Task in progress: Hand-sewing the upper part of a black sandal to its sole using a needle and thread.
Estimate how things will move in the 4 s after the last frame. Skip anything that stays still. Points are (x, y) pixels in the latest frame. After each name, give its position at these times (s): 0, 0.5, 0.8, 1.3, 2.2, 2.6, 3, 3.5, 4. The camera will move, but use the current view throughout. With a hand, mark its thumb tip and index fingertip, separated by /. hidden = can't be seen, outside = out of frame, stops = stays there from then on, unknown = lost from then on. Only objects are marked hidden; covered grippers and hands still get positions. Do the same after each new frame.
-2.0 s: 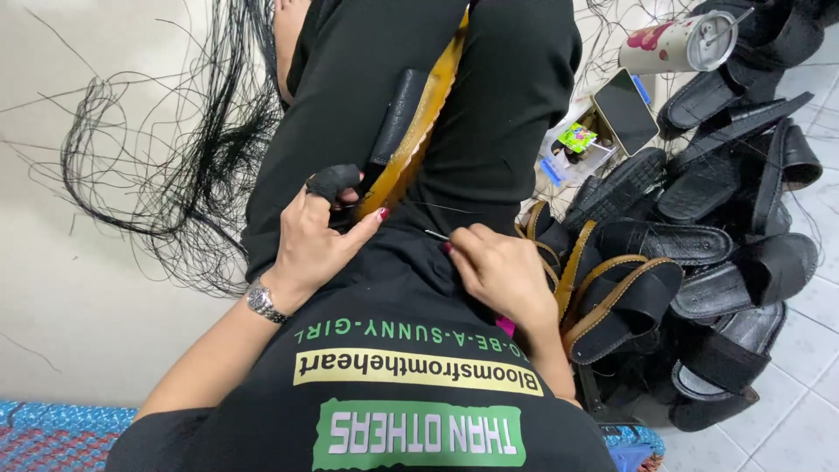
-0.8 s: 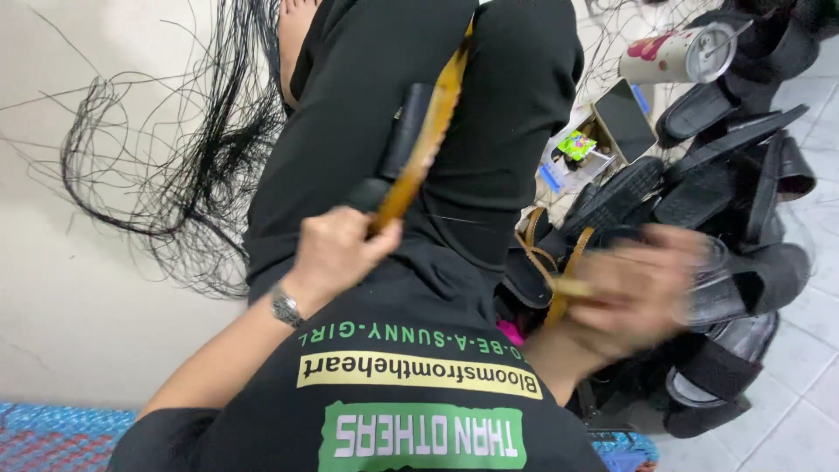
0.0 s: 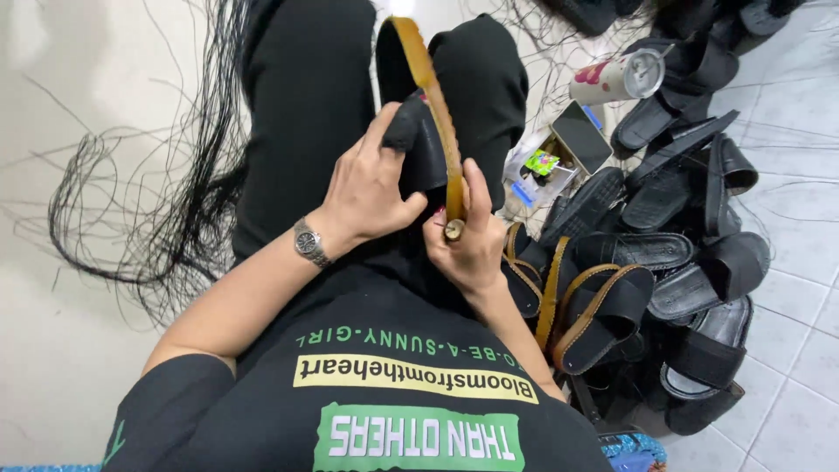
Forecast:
black sandal with tan sole: (430, 125) (426, 118) (433, 116) (437, 121) (444, 118) (422, 90) stops
wooden-handled sewing awl: (454, 229) (515, 209) (487, 209) (484, 205) (453, 209) (468, 238) stops
left hand: (416, 186)/(406, 127) (405, 235)/(403, 129) (413, 230)/(401, 166) (420, 224)/(394, 195) (421, 231)/(399, 200) (394, 200)/(364, 137) (240, 163)/(215, 152) (257, 247)/(253, 247) (234, 33)/(230, 29)
right hand: (446, 212)/(478, 166) (501, 207)/(499, 199) (480, 231)/(455, 197) (484, 229)/(457, 189) (471, 234)/(449, 208) (507, 176)/(496, 148) (475, 153)/(494, 118) (493, 144)/(510, 116) (489, 145)/(507, 117)

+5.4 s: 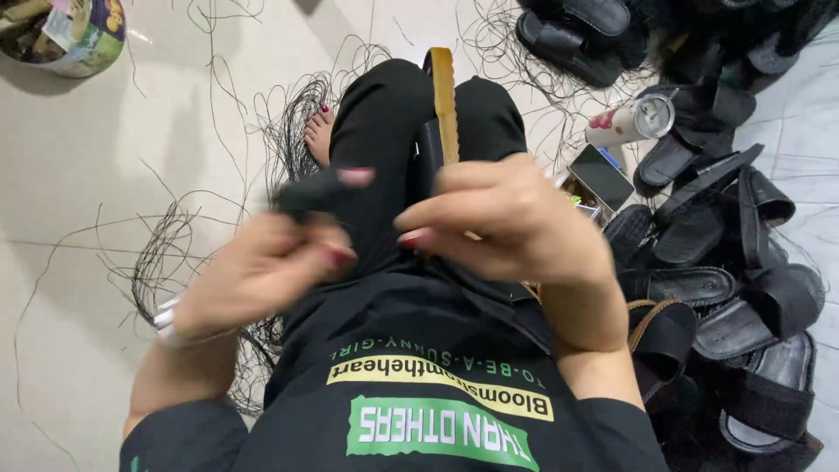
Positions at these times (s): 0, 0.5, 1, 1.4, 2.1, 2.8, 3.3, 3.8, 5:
black sandal with tan sole: (440, 138) (440, 138) (440, 138) (440, 138) (440, 138) (436, 147) (435, 149) stops
wooden-handled sewing awl: (492, 266) (492, 266) (492, 266) (492, 266) (460, 236) (625, 283) (648, 289) (788, 341) (574, 181)
long black thread strand: (378, 240) (367, 193) (390, 243) (419, 306) (428, 245) (489, 254) (510, 255) (357, 232) (339, 193)
right hand: (432, 234)/(422, 222) (520, 184)/(510, 174) (495, 229)/(492, 222) (448, 313)/(440, 298) (460, 238)/(462, 232) (718, 302)/(726, 294) (746, 281)/(754, 287) outside/(831, 385) (527, 184)/(526, 179)

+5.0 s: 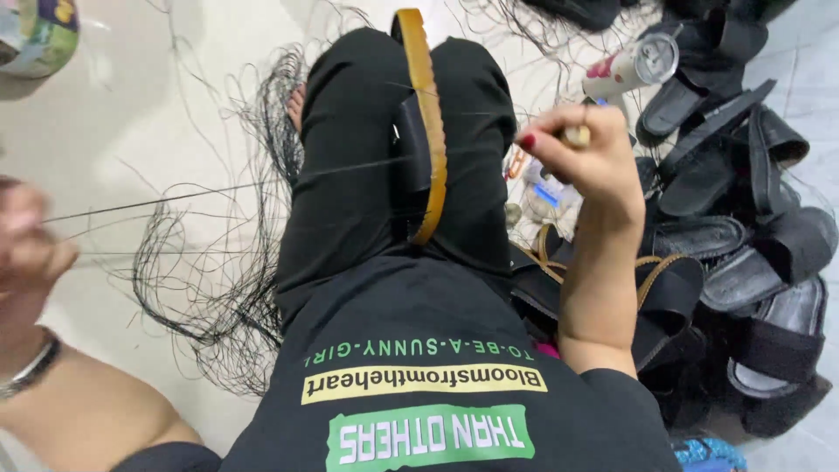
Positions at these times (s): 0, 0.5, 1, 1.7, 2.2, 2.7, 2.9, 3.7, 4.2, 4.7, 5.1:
black sandal with tan sole: (422, 128) (422, 128) (422, 128) (422, 128) (422, 128) (422, 128) (422, 128) (423, 142) (422, 152) (421, 140) (414, 137)
wooden-handled sewing awl: (575, 135) (483, 236) (627, 177) (524, 183) (554, 187) (537, 191) (528, 193) (475, 204) (469, 213) (463, 196) (449, 202)
long black thread strand: (315, 172) (399, 235) (363, 170) (360, 174) (375, 182) (390, 190) (396, 193) (328, 220) (335, 229) (337, 213) (337, 204)
left hand: (41, 193)/(22, 136) (330, 242)/(308, 245) (82, 190)/(77, 189) (81, 181)/(80, 182) unknown
right hand: (521, 143)/(520, 138) (455, 223)/(454, 224) (599, 166)/(606, 148) (509, 173)/(512, 168) (546, 190)/(547, 176) (525, 221)/(530, 221) (554, 198)/(550, 181) (481, 224)/(447, 187) (476, 229)/(441, 203) (465, 210)/(434, 196) (451, 215)/(425, 199)

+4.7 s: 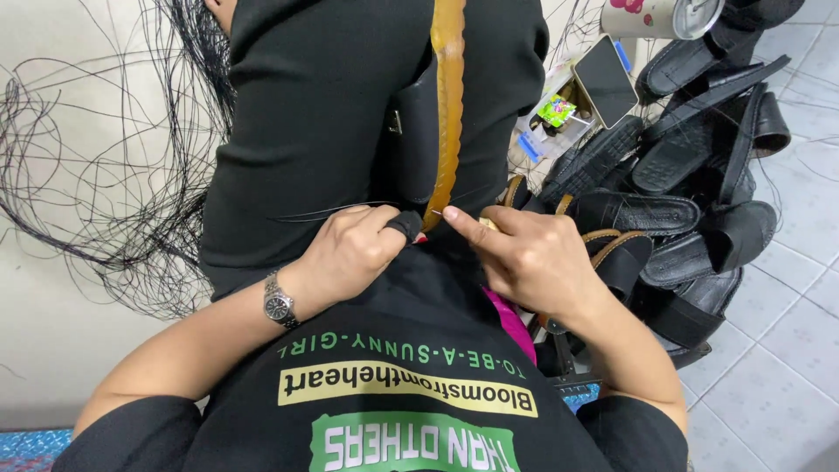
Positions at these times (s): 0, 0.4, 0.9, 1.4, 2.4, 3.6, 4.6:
black sandal with tan sole: (435, 115) (430, 120) (440, 119) (440, 119) (453, 142) (460, 142) (450, 133)
wooden-handled sewing awl: (486, 224) (473, 239) (458, 234) (505, 254) (575, 265) (550, 272) (522, 322)
long black thread strand: (315, 214) (318, 213) (408, 220) (460, 241) (496, 239) (472, 258) (336, 200)
left hand: (410, 224)/(393, 238) (407, 243)/(369, 258) (395, 241)/(394, 221) (403, 248)/(414, 173) (420, 228)/(400, 191) (421, 260)/(388, 268) outside
right hand: (483, 235)/(447, 212) (468, 247)/(438, 220) (466, 239)/(461, 225) (520, 276)/(509, 229) (520, 268)/(537, 280) (498, 259)/(503, 224) (520, 322)/(491, 302)

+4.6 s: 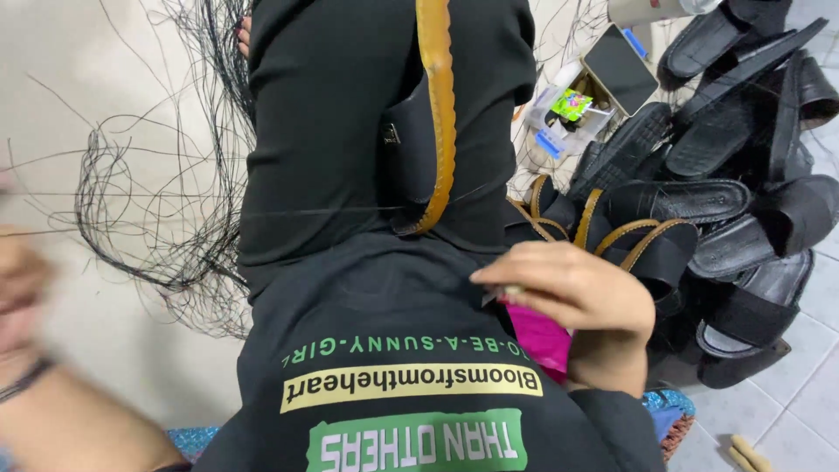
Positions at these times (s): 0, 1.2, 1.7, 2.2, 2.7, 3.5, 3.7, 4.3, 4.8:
wooden-handled sewing awl: (509, 291) (492, 216) (481, 233) (477, 228) (498, 249) (463, 210) (454, 217) (479, 230) (492, 240)
long black thread strand: (347, 210) (349, 209) (313, 250) (311, 247) (397, 248) (422, 229) (404, 216) (458, 221) (445, 224)
left hand: outside (175, 233)/(138, 176) (408, 233)/(400, 239) (412, 226)/(390, 243) (373, 265)/(355, 265) (411, 243)/(404, 220) (394, 227)/(386, 217) (432, 227)/(408, 198) (417, 215)/(417, 201)
right hand: (511, 295)/(481, 278) (485, 228)/(453, 197) (482, 247)/(459, 195) (481, 236)/(452, 214) (439, 275)/(409, 252) (470, 217)/(468, 204) (466, 221)/(460, 213) (525, 264)/(481, 217) (448, 251)/(450, 231)

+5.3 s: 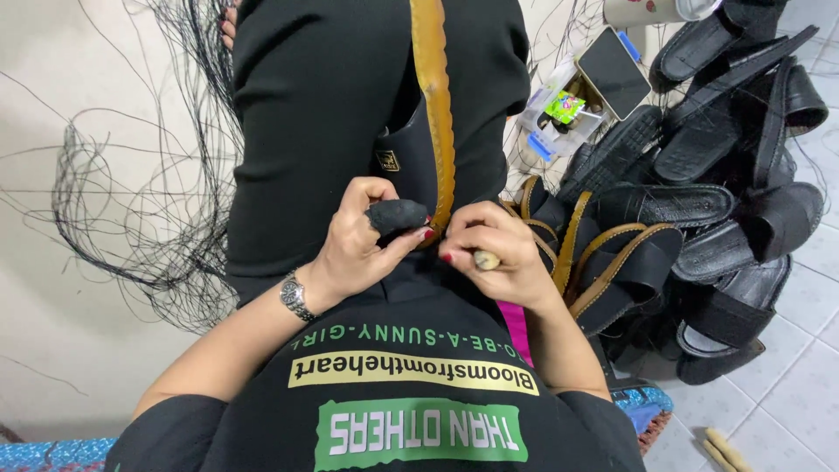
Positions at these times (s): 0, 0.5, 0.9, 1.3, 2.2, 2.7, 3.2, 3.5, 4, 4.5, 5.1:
black sandal with tan sole: (425, 128) (422, 122) (426, 131) (428, 129) (449, 135) (426, 134) (432, 136) (430, 132) (425, 127) (425, 120) (429, 119)
wooden-handled sewing awl: (486, 260) (496, 263) (501, 266) (473, 265) (557, 250) (492, 258) (542, 242) (568, 233) (481, 254) (529, 248) (485, 298)
long black thread strand: (442, 240) (447, 257) (450, 259) (446, 241) (485, 238) (390, 231) (477, 234) (466, 234) (444, 243) (441, 253) (438, 264)
left hand: (422, 226)/(418, 208) (427, 233)/(415, 189) (425, 239)/(415, 194) (401, 247)/(372, 224) (417, 232)/(416, 222) (341, 237)/(327, 245) (378, 248)/(354, 244) (409, 314)/(414, 300) (411, 226)/(363, 254) (406, 218)/(367, 245) (395, 237)/(371, 238)
right hand: (445, 253)/(447, 253) (450, 273)/(456, 259) (457, 266)/(457, 266) (456, 239)/(454, 225) (511, 267)/(527, 271) (491, 218)/(495, 213) unknown

